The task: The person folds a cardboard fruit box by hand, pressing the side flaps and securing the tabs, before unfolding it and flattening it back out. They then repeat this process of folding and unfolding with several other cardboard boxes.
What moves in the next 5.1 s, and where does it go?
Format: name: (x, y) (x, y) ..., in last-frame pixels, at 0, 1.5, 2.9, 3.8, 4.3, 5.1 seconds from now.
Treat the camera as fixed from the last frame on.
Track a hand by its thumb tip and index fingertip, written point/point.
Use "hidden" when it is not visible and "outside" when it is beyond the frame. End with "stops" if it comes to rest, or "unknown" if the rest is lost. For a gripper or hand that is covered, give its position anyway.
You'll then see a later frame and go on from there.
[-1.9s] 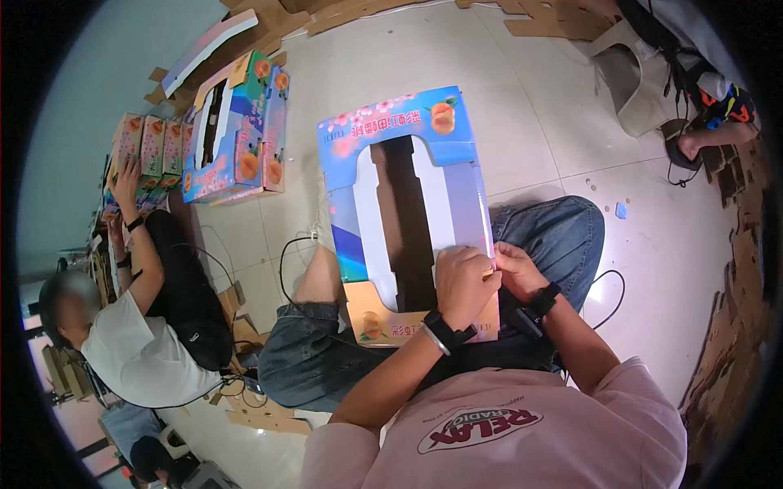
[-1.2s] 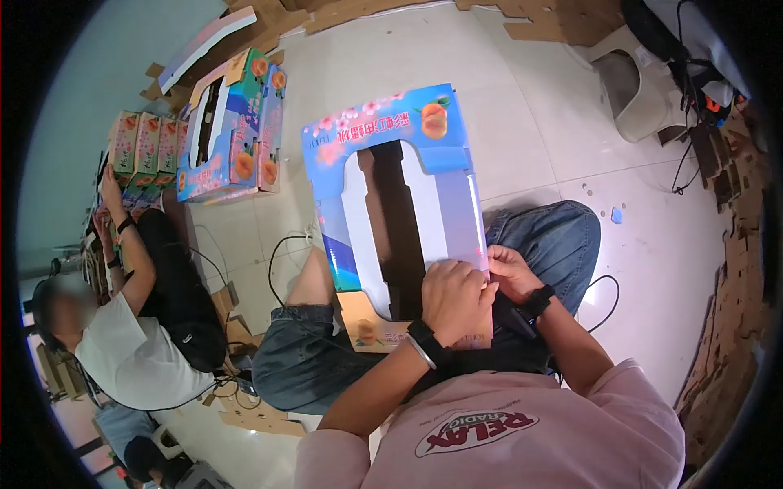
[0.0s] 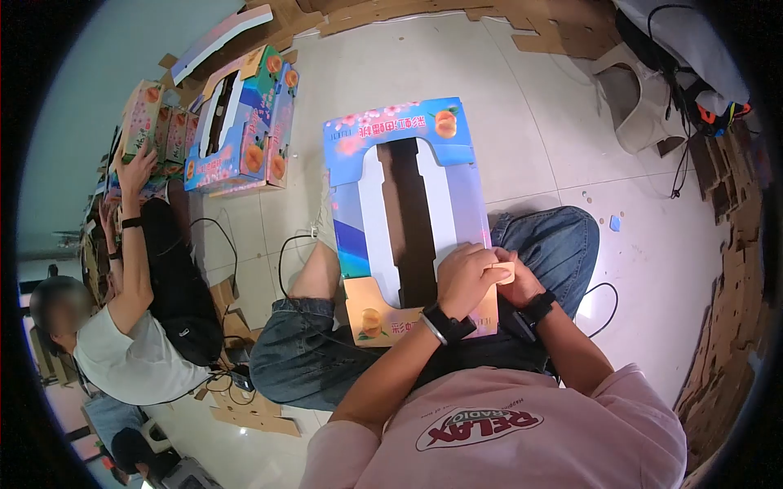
colorful peach-print cardboard fruit box: (407, 222) (429, 226) (431, 204) (418, 220) (420, 222) (446, 224)
left hand: (508, 271)/(494, 268) (408, 333)/(393, 283) (427, 312)/(400, 262) (421, 319)/(405, 268) (425, 323)/(414, 272) (434, 322)/(414, 274)
right hand: (506, 252)/(480, 256) (522, 275)/(513, 249) (394, 285)/(399, 272) (397, 295)/(408, 270) (406, 305)/(410, 291) (446, 313)/(445, 293)

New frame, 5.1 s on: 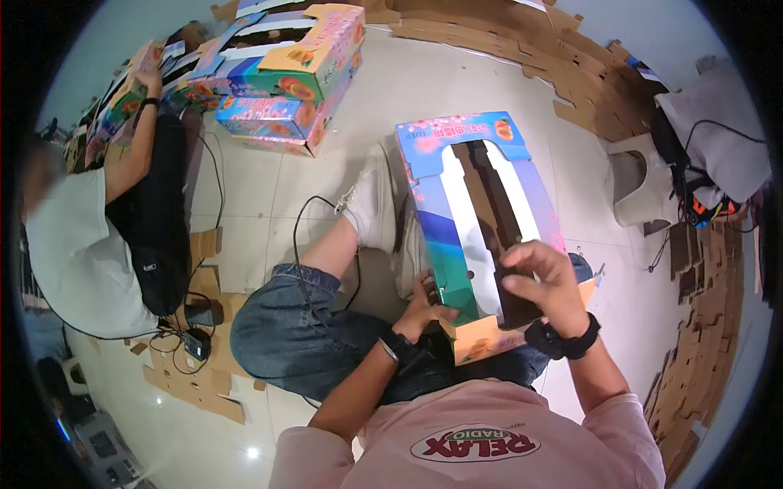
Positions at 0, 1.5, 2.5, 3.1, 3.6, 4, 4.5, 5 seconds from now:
colorful peach-print cardboard fruit box: (485, 226) (542, 239) (578, 165) (493, 209) (462, 215) (466, 217) stops
left hand: (456, 314)/(435, 270) (457, 270)/(514, 207) (464, 273)/(491, 214) (540, 288)/(543, 249) (528, 297)/(514, 284) (525, 293)/(512, 285) (526, 304)/(504, 287) (521, 295)/(513, 291)
right hand: (506, 284)/(509, 265) (620, 263)/(629, 198) (617, 296)/(611, 261) (518, 312)/(509, 286) (509, 332)/(507, 278) (535, 266)/(528, 251) (508, 260)/(502, 243) (509, 254)/(496, 252)

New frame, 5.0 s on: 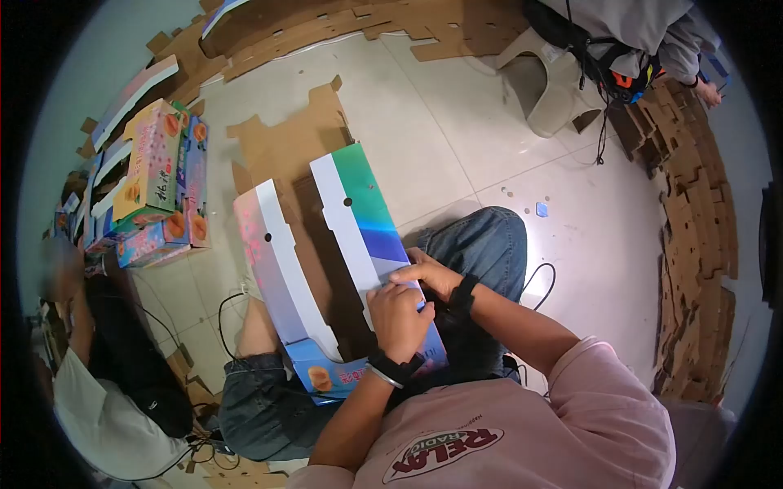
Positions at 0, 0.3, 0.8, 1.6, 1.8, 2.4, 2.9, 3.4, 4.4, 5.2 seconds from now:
colorful peach-print cardboard fruit box: (333, 263) (328, 266) (330, 268) (337, 249) (328, 199) (366, 178) (387, 188) (404, 197) (405, 188) (337, 207)
left hand: (431, 303)/(419, 304) (432, 308)/(420, 310) (404, 331)/(389, 309) (341, 390)/(331, 355) (322, 355)/(292, 296) (383, 330)/(312, 286) (401, 328)/(318, 285) (400, 340)/(331, 298) (403, 343)/(337, 297) (323, 363)/(277, 306)
right hand: (392, 273)/(393, 262) (394, 275)/(390, 263) (387, 281)/(383, 265) (429, 258)/(420, 228) (478, 186)/(476, 154) (378, 324)/(406, 296) (383, 332)/(413, 317) (388, 346)/(428, 332) (390, 355)/(435, 335) (486, 246)/(487, 199)

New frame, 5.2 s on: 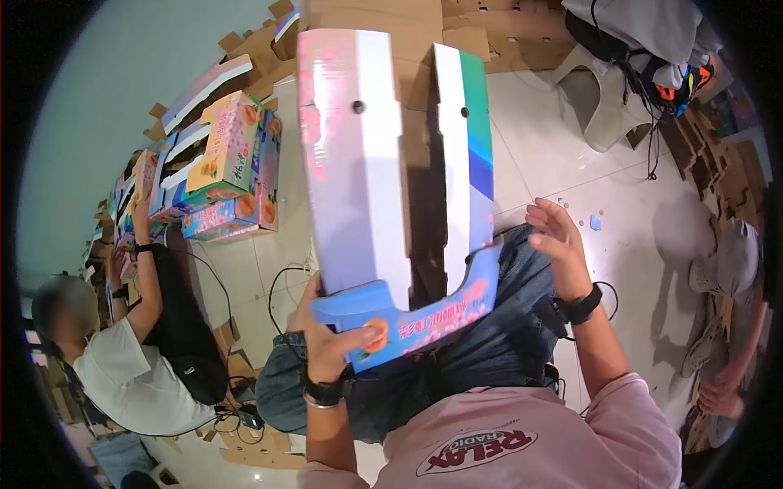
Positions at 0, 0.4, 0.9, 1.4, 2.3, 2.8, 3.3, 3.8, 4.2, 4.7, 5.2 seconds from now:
colorful peach-print cardboard fruit box: (404, 189) (446, 209) (451, 213) (428, 204) (430, 178) (428, 112) (428, 112) (438, 102) (419, 98) (408, 91) (415, 86)
left hand: (372, 330)/(338, 276) (367, 345)/(358, 287) (357, 274)/(363, 248) (259, 266)/(307, 272) (340, 332)/(335, 284) (294, 232)/(265, 215) (396, 218)/(380, 178) (398, 209)/(387, 193) (379, 190)/(362, 188) (387, 213)/(378, 192) (395, 217)/(382, 183)
right hand: (534, 239)/(538, 199) (511, 249)/(490, 216) (503, 238)/(489, 227) (501, 219)/(490, 214) (505, 199)/(495, 195) (497, 164)/(504, 171) (511, 187)/(538, 183) (506, 181)/(518, 171) (498, 183)/(503, 177) (484, 191)/(494, 173) (476, 194)/(483, 179)

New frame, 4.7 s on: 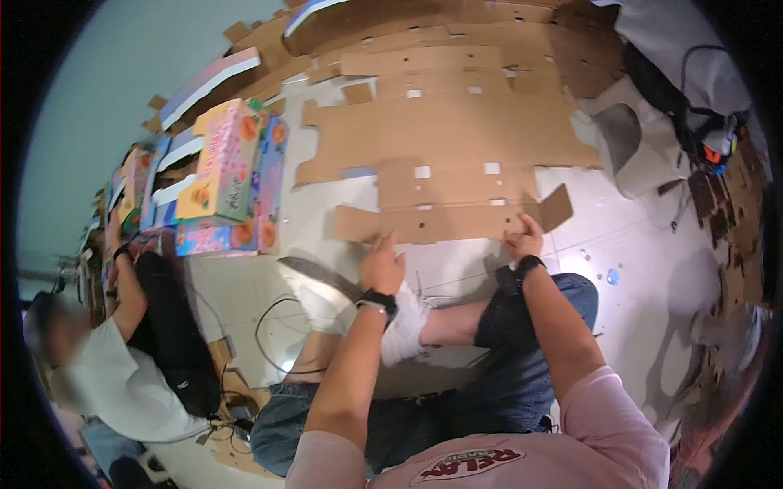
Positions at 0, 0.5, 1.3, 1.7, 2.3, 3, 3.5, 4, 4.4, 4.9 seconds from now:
colorful peach-print cardboard fruit box: (447, 132) (459, 132) (444, 116) (438, 118) (514, 165) stops
colorful peach-print cardboard fruit box: (202, 167) (202, 167) (202, 167) (202, 167) (202, 167) (203, 158) (396, 191) (436, 261) stops
left hand: (402, 258)/(394, 232) (409, 260)/(399, 220) (416, 261)/(401, 235) (412, 258)/(394, 228) (361, 219)/(341, 195) (234, 188)/(214, 152) (400, 338)/(403, 281) (432, 372)/(446, 341) (428, 375)/(442, 350) (466, 393)/(468, 343)
right hand: (507, 234)/(520, 214) (500, 239)/(509, 223) (507, 228)/(518, 217) (510, 228)/(535, 205) (442, 271)/(485, 221) (440, 269)/(486, 221) (474, 264)/(493, 241) (500, 350)/(500, 304) (489, 369)/(488, 316) (485, 371)/(495, 325)

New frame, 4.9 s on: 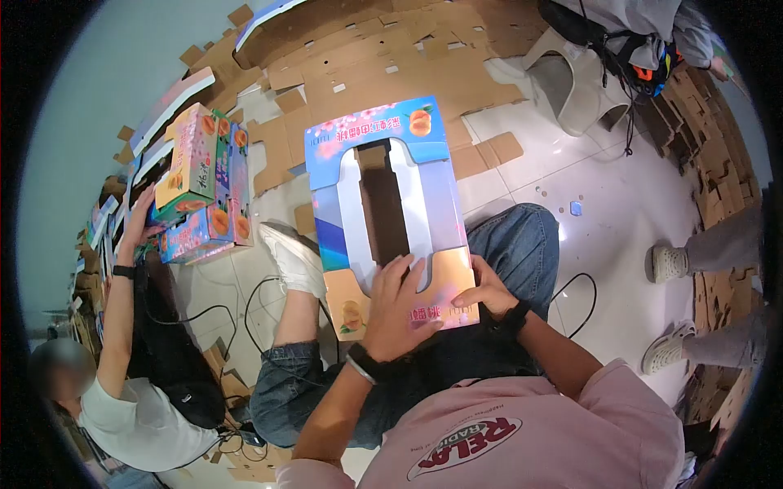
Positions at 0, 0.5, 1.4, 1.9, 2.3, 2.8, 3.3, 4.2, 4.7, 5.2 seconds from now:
colorful peach-print cardboard fruit box: (388, 214) (399, 209) (402, 224) (415, 224) (426, 217) (362, 167) (421, 159) (349, 184) (369, 192) (394, 216)
left hand: (436, 321)/(422, 264) (490, 300)/(458, 267) (481, 311)/(466, 305) (445, 313)/(413, 262) (382, 338)/(382, 303) (378, 297)/(306, 251) (420, 299)/(377, 235) (337, 288)/(289, 255) (431, 312)/(380, 275) (262, 316)/(278, 293)
right hand: (454, 301)/(457, 260) (471, 318)/(491, 255) (470, 337)/(492, 276) (488, 304)/(496, 254) (509, 285)/(495, 255) (459, 251)/(470, 199) (425, 258)/(443, 228) (438, 304)/(436, 279) (449, 265)/(433, 251) (536, 247)/(510, 233)

